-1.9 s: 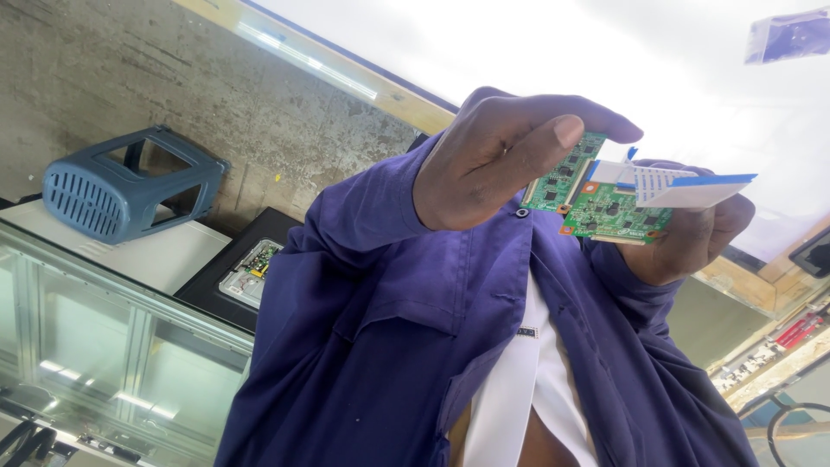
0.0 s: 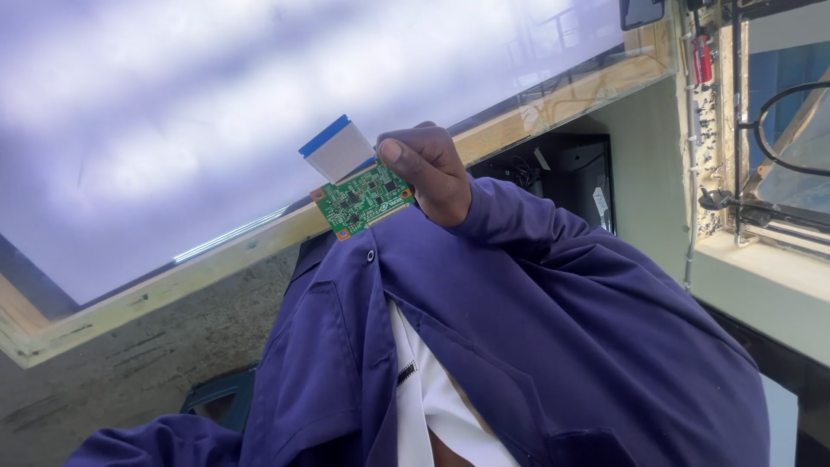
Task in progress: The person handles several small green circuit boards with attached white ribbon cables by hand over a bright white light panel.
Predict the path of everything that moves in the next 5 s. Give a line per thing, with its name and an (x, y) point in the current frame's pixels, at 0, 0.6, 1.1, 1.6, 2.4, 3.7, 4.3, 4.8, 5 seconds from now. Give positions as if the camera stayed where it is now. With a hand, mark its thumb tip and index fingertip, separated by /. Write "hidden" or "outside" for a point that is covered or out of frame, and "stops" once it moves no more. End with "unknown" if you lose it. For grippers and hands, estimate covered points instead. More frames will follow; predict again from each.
small green circuit board with ribbon cable: hidden hidden hidden (260, 298) (241, 264) (241, 237) (244, 257) (241, 319) (225, 375)
larger green circuit board with ribbon cable: (364, 200) (362, 200) (379, 189) (387, 222) (378, 135) (369, 157) (369, 168) (375, 168) (369, 176)
right hand: (397, 144)/(397, 187) (392, 143)/(389, 188) (398, 133)/(410, 168) (380, 221)/(391, 169) (402, 106)/(389, 131) (382, 121)/(390, 159) (380, 132)/(395, 165) (381, 136)/(381, 169) (376, 138)/(409, 172)

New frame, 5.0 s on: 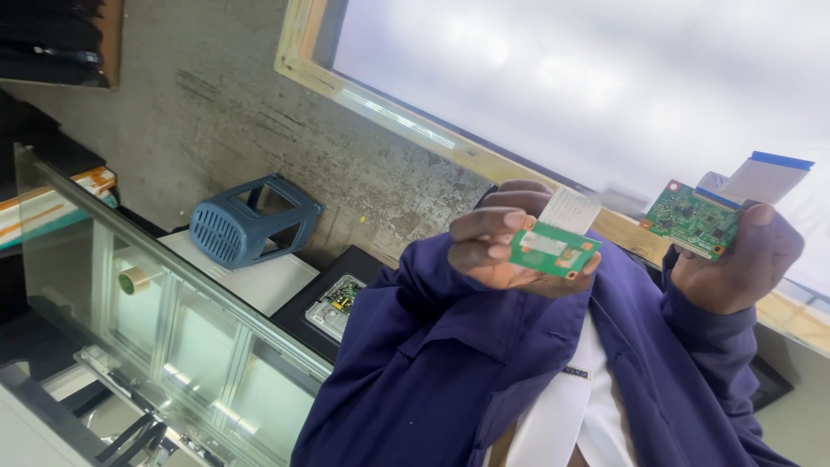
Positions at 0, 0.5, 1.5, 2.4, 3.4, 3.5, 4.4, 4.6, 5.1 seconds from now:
left hand: (602, 254)/(504, 250) (619, 267)/(510, 267) (618, 263)/(510, 267) (620, 260)/(516, 265) (642, 264)/(534, 267) (655, 269)/(543, 273) (647, 260)/(540, 257) (649, 248)/(535, 240) (605, 255)/(507, 241)
right hand: (758, 207)/(723, 250) (762, 206)/(714, 227) (761, 204)/(724, 245) (757, 213)/(736, 232) (747, 217)/(732, 232) (748, 216)/(734, 232) (762, 207)/(731, 225) (760, 202)/(724, 221) (743, 205)/(693, 218)

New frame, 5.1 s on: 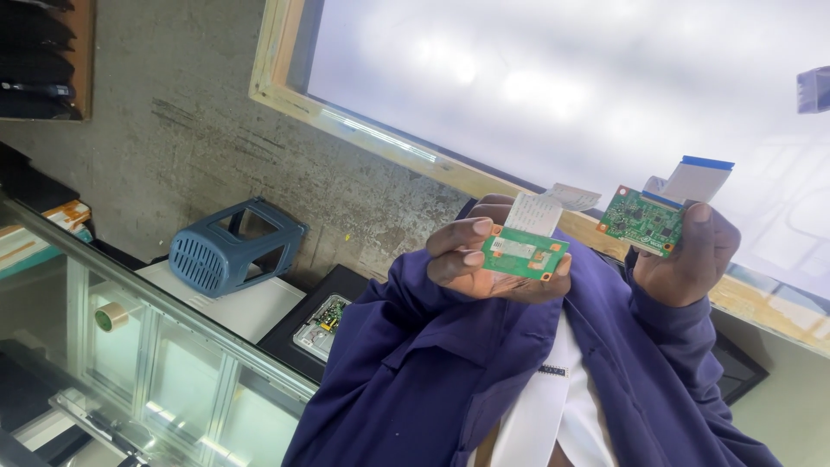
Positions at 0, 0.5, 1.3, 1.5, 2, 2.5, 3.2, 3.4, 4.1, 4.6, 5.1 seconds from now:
small green circuit board with ribbon cable: (524, 253) (528, 222) (558, 161) (548, 142) (588, 180) (596, 187) (589, 204) (594, 214) (578, 207) (572, 192) (579, 206)
larger green circuit board with ribbon cable: (642, 222) (643, 221) (645, 223) (657, 219) (629, 214) (625, 208) (608, 224) (611, 237) (637, 208) (638, 206) (626, 218)
left hand: (572, 266)/(478, 258) (560, 243)/(487, 201) (538, 155)/(577, 141) (535, 156)/(561, 121) (587, 201)/(600, 157) (607, 198)/(615, 181) (594, 214)/(599, 207) (596, 220)/(579, 218) (575, 200)/(587, 183) (551, 203)/(556, 165) (569, 223)/(574, 177)
right hand: (699, 208)/(656, 222) (706, 210)/(678, 186) (705, 213)/(668, 227) (729, 208)/(681, 219) (698, 211)/(654, 211) (666, 213)/(633, 241) (631, 229)/(646, 224) (620, 235)/(652, 207) (677, 226)/(677, 223) (680, 222)/(684, 211) (667, 221)/(674, 221)

